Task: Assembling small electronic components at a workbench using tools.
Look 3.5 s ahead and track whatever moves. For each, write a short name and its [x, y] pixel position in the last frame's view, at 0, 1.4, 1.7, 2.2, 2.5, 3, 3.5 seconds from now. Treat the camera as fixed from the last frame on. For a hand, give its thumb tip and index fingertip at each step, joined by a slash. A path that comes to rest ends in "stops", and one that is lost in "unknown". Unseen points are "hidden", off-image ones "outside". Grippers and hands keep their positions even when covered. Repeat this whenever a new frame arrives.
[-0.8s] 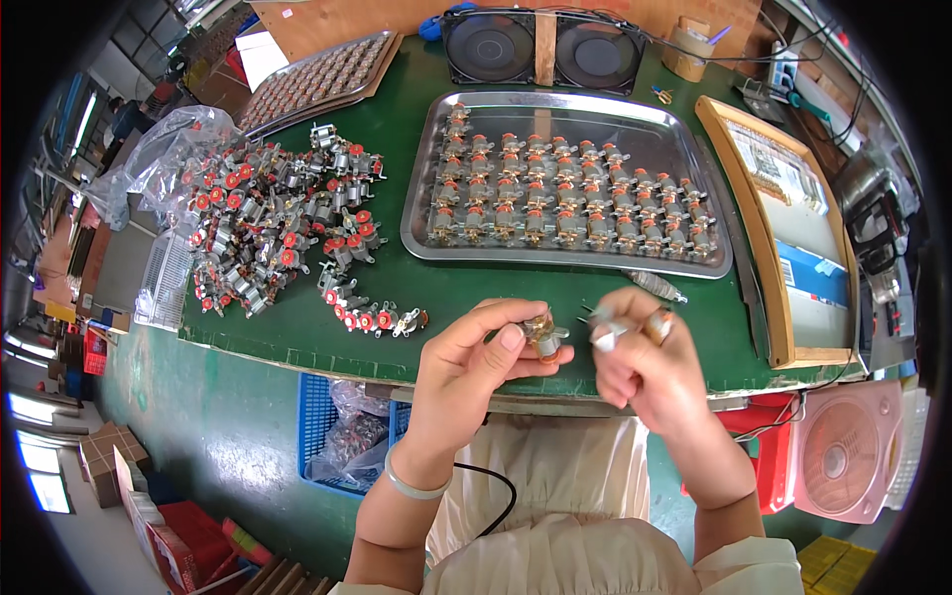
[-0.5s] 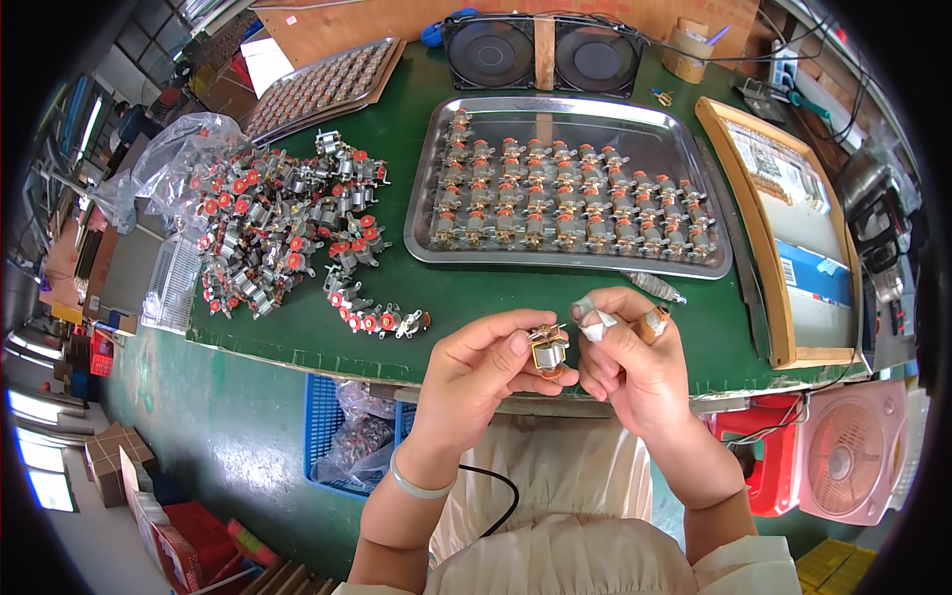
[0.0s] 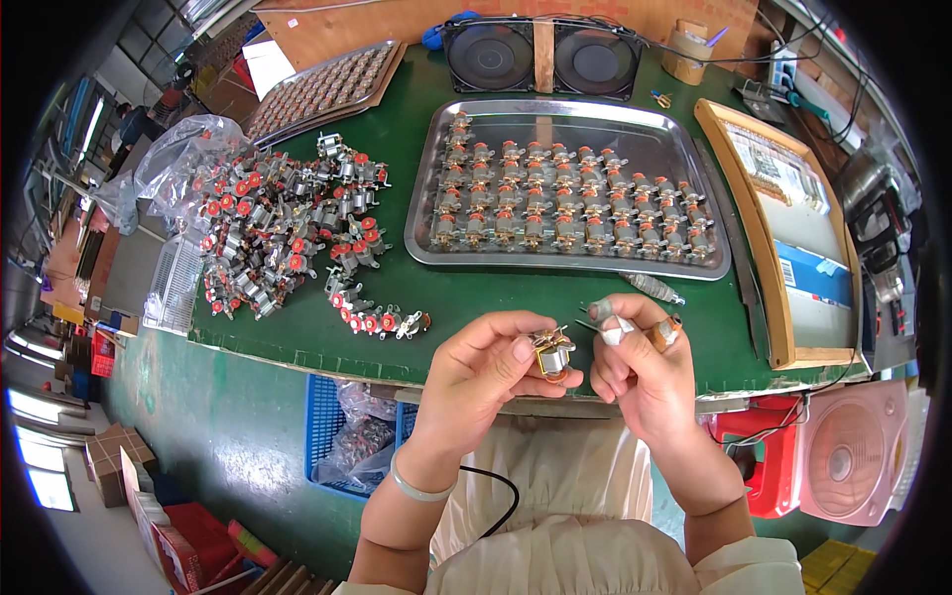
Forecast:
small metal thermostat component with red cap: [552, 354] [540, 334] [510, 318] [530, 322] [532, 327] [528, 318] [576, 213]
metal tweezers: [592, 324] [592, 324] [612, 330] [583, 352] [571, 357] [609, 329] [636, 334]
short brown-handled adjusting tool: [663, 333] [625, 360] [621, 354] [626, 396] [639, 375] [637, 353] [615, 247]
left hand: [522, 337]/[550, 322] [517, 344]/[514, 330] [493, 327]/[497, 316] [511, 331]/[513, 324] [528, 349]/[512, 320] [530, 346]/[510, 292] [547, 328]/[499, 257]
right hand: [606, 332]/[595, 312] [564, 361]/[568, 334] [627, 345]/[629, 301] [597, 371]/[591, 342] [593, 373]/[580, 353] [625, 348]/[621, 329] [629, 242]/[612, 218]

